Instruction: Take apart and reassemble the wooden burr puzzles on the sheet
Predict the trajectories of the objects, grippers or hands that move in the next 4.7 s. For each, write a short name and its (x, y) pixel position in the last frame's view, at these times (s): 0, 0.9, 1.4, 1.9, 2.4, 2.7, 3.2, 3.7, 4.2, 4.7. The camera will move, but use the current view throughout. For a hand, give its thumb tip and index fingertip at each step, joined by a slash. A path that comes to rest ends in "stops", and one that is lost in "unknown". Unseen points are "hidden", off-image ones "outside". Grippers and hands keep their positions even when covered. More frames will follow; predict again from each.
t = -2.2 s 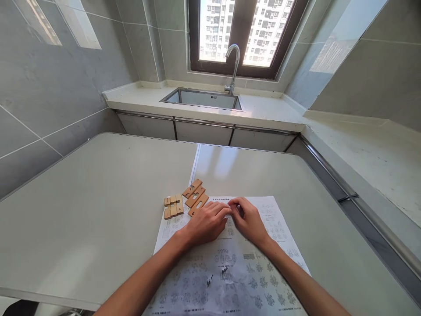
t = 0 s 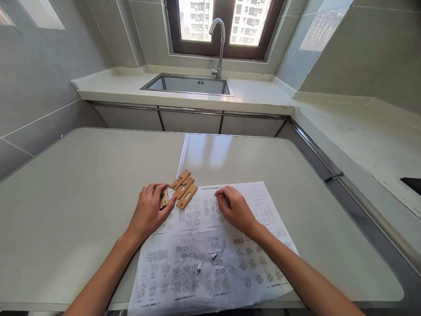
notched wooden puzzle block: (164, 198) (211, 219) (222, 212) (224, 210) (226, 204) (226, 204) (226, 216) (221, 225) (217, 237) (213, 222)
notched wooden puzzle block: hidden hidden hidden (205, 210) (214, 212) (212, 206) (214, 220) (214, 226) (222, 229) (220, 217)
left hand: (175, 197)/(171, 187) (222, 225)/(225, 202) (235, 229)/(233, 200) (210, 229)/(211, 201) (220, 229)/(219, 202) (220, 228)/(216, 195) (213, 241)/(224, 211) (212, 250)/(225, 208) (213, 262)/(230, 211) (214, 208)/(225, 199)
right hand: (221, 197)/(216, 199) (223, 193)/(218, 194) (233, 196)/(229, 196) (223, 223)/(220, 199) (221, 218)/(225, 191) (222, 220)/(223, 192) (231, 233)/(219, 200) (226, 249)/(213, 211) (224, 261)/(208, 222) (214, 230)/(211, 203)

